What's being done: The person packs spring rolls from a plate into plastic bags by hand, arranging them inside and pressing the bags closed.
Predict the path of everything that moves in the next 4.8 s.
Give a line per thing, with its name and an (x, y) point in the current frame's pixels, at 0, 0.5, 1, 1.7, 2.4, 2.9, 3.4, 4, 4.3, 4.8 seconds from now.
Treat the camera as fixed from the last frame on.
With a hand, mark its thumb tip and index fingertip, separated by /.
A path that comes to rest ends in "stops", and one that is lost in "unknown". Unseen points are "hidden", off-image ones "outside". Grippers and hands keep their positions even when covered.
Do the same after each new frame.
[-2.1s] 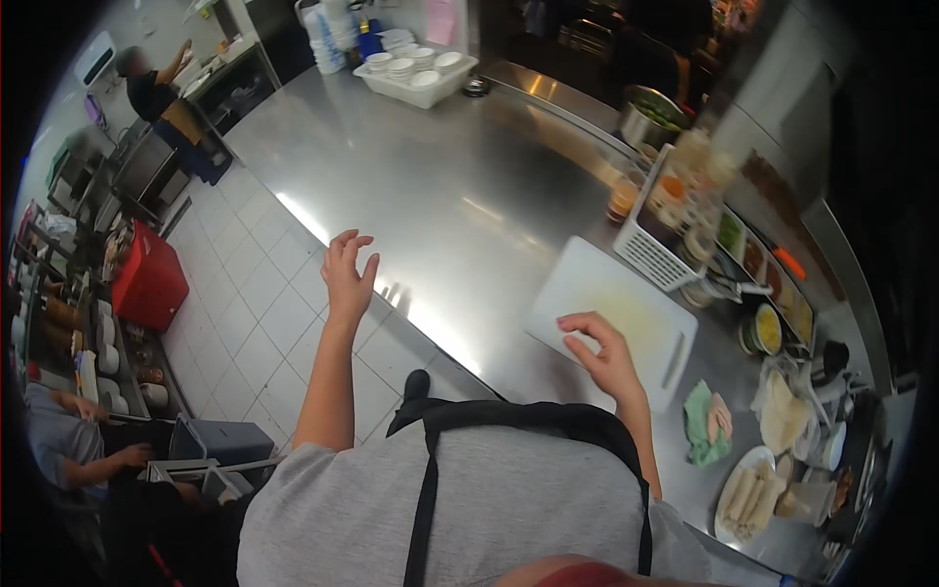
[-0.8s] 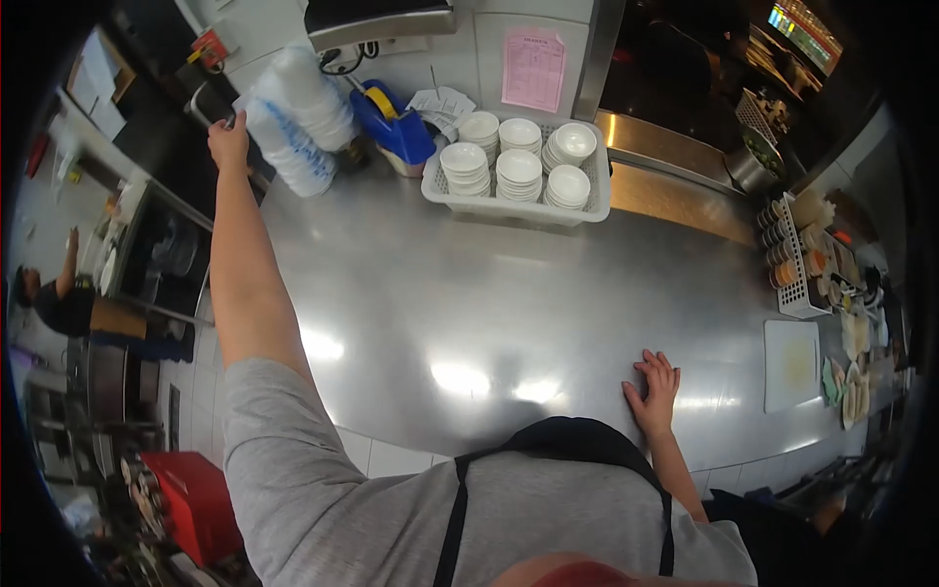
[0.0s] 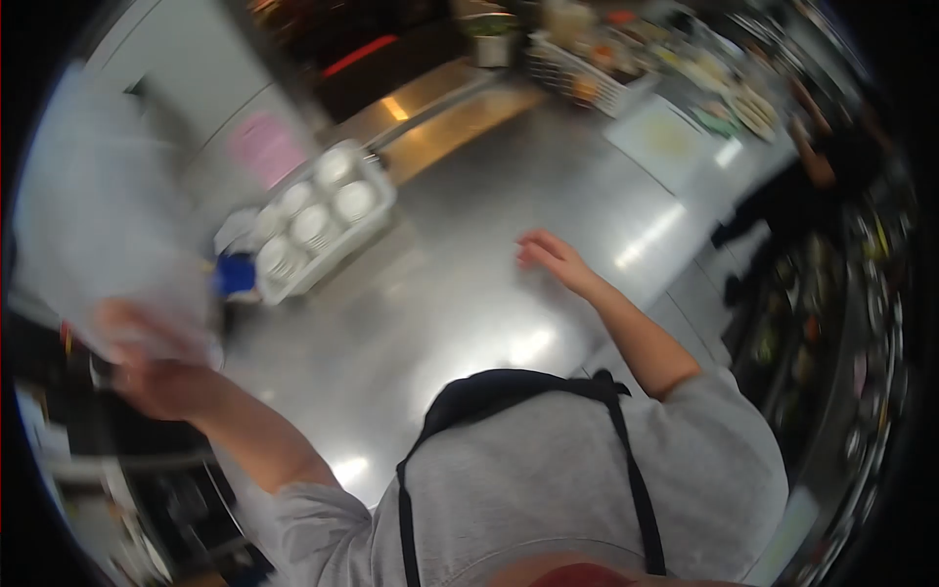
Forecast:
clear plastic zip bag: (114, 227) (683, 294) (787, 265) (800, 195) (790, 131) (726, 85) (733, 84) (743, 96) (765, 100) (725, 106)
green cloth: (713, 120) (713, 120) (713, 120) (713, 120) (713, 120) (724, 122) (727, 107) (730, 86) stops
pink cloth: (717, 109) (717, 109) (717, 109) (717, 109) (717, 109) (711, 109) (710, 103) (687, 82) stops
left hand: (112, 348)/(115, 306) (678, 310)/(665, 297) (776, 261)/(757, 221) (804, 197)/(804, 185) (789, 133)/(784, 119) (725, 76)/(708, 57) (743, 79)/(724, 60) (737, 90)/(733, 82) (757, 95)/(757, 93) (709, 116)/(706, 107)
right hand: (529, 245)/(517, 246) (731, 312)/(709, 286) (801, 275)/(799, 277) (814, 229)/(816, 222) (797, 145)/(800, 146) (745, 135)/(737, 111) (745, 83)/(723, 73) (752, 104)/(748, 99) (764, 93)/(766, 86) (758, 101)/(758, 92)

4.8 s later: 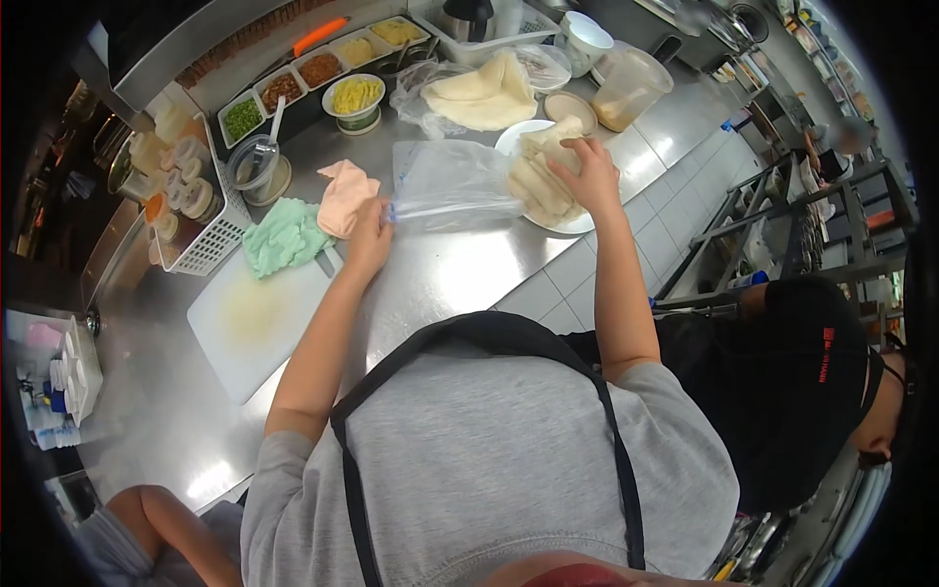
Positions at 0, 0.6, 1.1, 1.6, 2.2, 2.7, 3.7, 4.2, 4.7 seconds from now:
clear plastic zip bag: (455, 185) (436, 198) (443, 237) (410, 206) (416, 218) (427, 202) (428, 193) (418, 188) (419, 188)
spring roll: (553, 135) (554, 137) (561, 186) (438, 218) (438, 188) (451, 175) (454, 185) stops
spring roll: hidden hidden hidden hidden hidden hidden (569, 138) (432, 181) (432, 194)
left hand: (388, 223)/(387, 205) (388, 217)/(385, 183) (390, 218)/(402, 208) (418, 276)/(446, 240) (424, 296)/(458, 256) (427, 275)/(449, 228) (417, 238)/(416, 190) (435, 260)/(433, 201) (429, 253)/(416, 198)
right hand: (550, 167)/(564, 144) (555, 169)/(564, 145) (558, 207)/(557, 159) (439, 227)/(439, 208) (429, 192)/(436, 174) (455, 180)/(461, 172) (566, 151)/(576, 134) (434, 196)/(443, 181) (577, 144)/(595, 137)

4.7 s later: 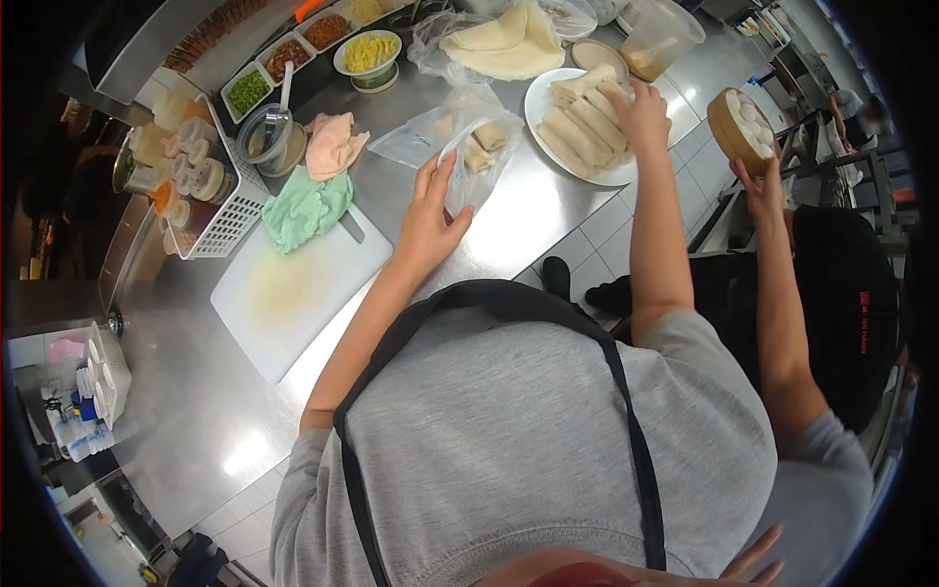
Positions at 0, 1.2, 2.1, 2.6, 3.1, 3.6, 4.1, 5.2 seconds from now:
clear plastic zip bag: (452, 142) (446, 138) (439, 147) (436, 148) (436, 144) (421, 147) (423, 164) (436, 160)
spring roll: (616, 94) (464, 147) (423, 149) (415, 146) hidden hidden hidden hidden
spring roll: hidden hidden (586, 84) (578, 86) (579, 84) (440, 167) (393, 188) (397, 180)
left hand: (467, 211)/(450, 152) (468, 206)/(458, 150) (451, 230)/(451, 172) (451, 225)/(440, 167) (449, 205)/(424, 147) (433, 212)/(412, 159) (464, 239)/(468, 183) (442, 241)/(425, 181)
right hand: (615, 93)/(632, 86) (461, 162)/(466, 146) (477, 165)/(478, 139) (606, 83)/(587, 69) (600, 101)/(593, 74) (445, 179)/(455, 154) (422, 188)/(420, 164) (598, 86)/(583, 66)

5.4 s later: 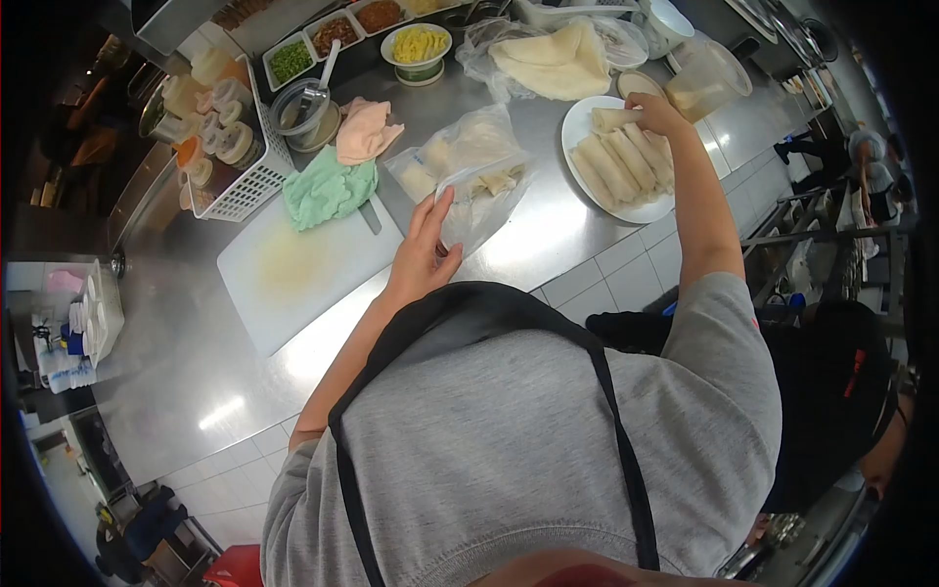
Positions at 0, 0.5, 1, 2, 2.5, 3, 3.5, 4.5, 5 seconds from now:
spring roll: (618, 117) (549, 167) (486, 143) hidden hidden hidden hidden hidden hidden
spring roll: hidden hidden hidden (647, 142) (480, 141) hidden hidden hidden hidden
spring roll: hidden hidden hidden hidden hidden hidden (618, 152) (482, 161) hidden
left hand: (454, 250)/(448, 188) (469, 216)/(456, 151) (491, 251)/(508, 192) (487, 236)/(477, 167) (499, 240)/(500, 175) (490, 241)/(500, 181) (482, 227)/(472, 158) (480, 239)/(485, 179) (482, 193)/(505, 173)
right hand: (638, 127)/(628, 108) (557, 184)/(565, 160) (492, 167)/(504, 144) (644, 154)/(658, 139) (480, 170)/(487, 149) (510, 180)/(508, 164) (612, 158)/(624, 141) (505, 184)/(505, 176) (662, 159)/(678, 154)

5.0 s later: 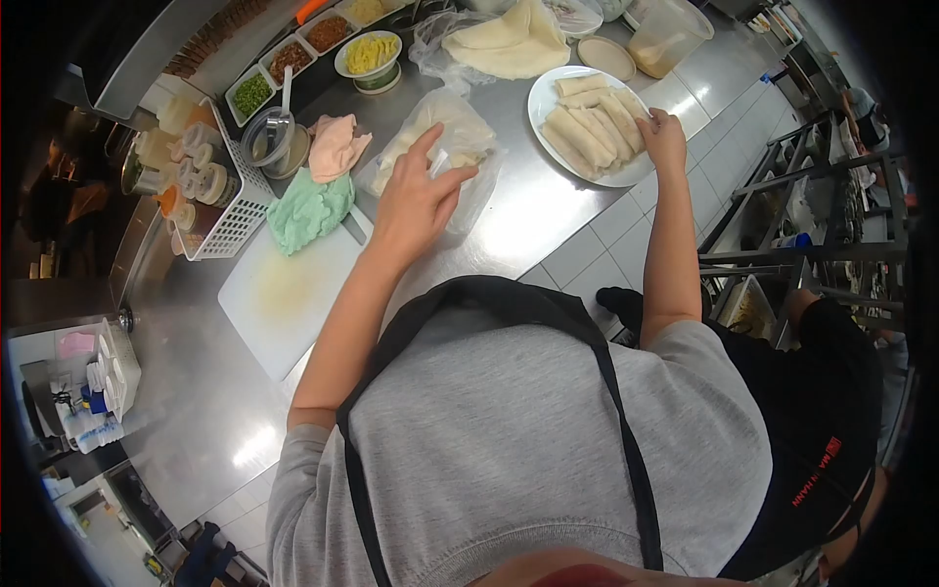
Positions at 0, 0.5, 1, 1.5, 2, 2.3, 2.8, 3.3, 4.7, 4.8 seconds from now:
spring roll: (632, 107) (632, 104) (468, 148) (459, 150) (471, 136) (471, 136) hidden hidden hidden hidden
spring roll: hidden hidden hidden hidden (621, 114) (623, 114) (484, 136) hidden hidden hidden
left hand: (449, 185)/(468, 161) (403, 168)/(420, 154) (429, 151)/(431, 105) (441, 162)/(452, 121) (431, 135)/(449, 124) (424, 125)/(458, 103) (441, 127)/(471, 93) (453, 123)/(476, 91) (497, 115)/(516, 94) (500, 115)/(514, 93)
right hand: (635, 118)/(650, 110) (630, 114)/(647, 109) (477, 169)/(487, 148) (462, 159)/(460, 145) (623, 128)/(638, 110) (623, 127)/(637, 107) (491, 153)/(493, 133) (451, 144)/(448, 124) (483, 123)/(486, 102) (482, 120)/(481, 104)

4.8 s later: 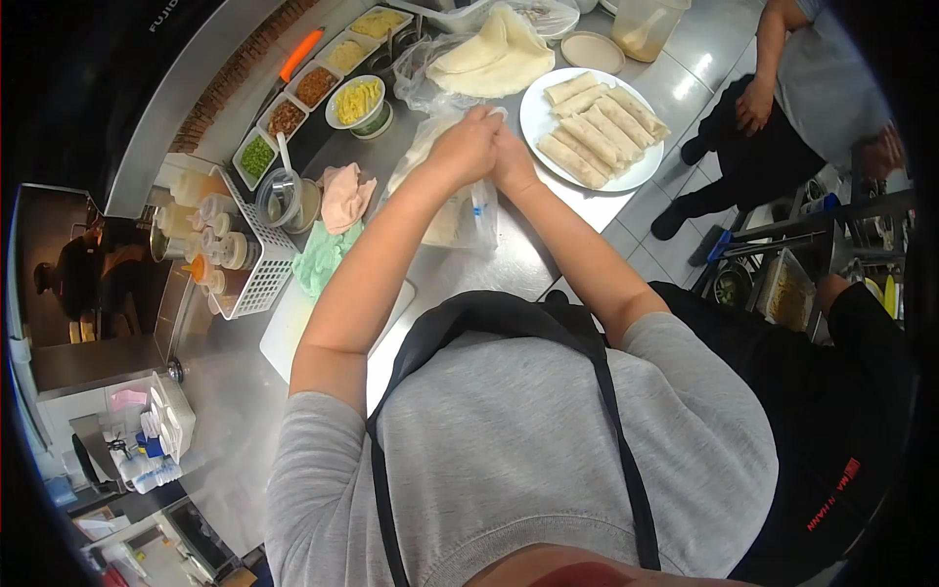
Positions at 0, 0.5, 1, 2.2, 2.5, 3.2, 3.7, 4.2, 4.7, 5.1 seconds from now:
clear plastic zip bag: (449, 182) (439, 176) (441, 178) (412, 259) (402, 266) (396, 263) (414, 238) (433, 224) (424, 237) (436, 250)
spring roll: hidden hidden hidden hidden hidden hidden (630, 107) (630, 102) (513, 239) (487, 251)
left hand: (488, 143)/(498, 116) (505, 153)/(518, 125) (527, 170)/(545, 144) (354, 291)/(376, 279) (361, 291)/(375, 269) (367, 308)/(389, 285) (411, 294)/(419, 271) (415, 273)/(426, 253) (395, 225)/(427, 199) (439, 230)/(476, 198)
right hand: (474, 149)/(471, 132) (481, 148)/(482, 137) (483, 141)/(481, 125) (504, 238)/(513, 229) (497, 260)/(507, 258) (470, 282)/(473, 260) (640, 103)/(653, 94) (630, 112)/(643, 93) (547, 246)/(528, 220) (487, 260)/(483, 242)

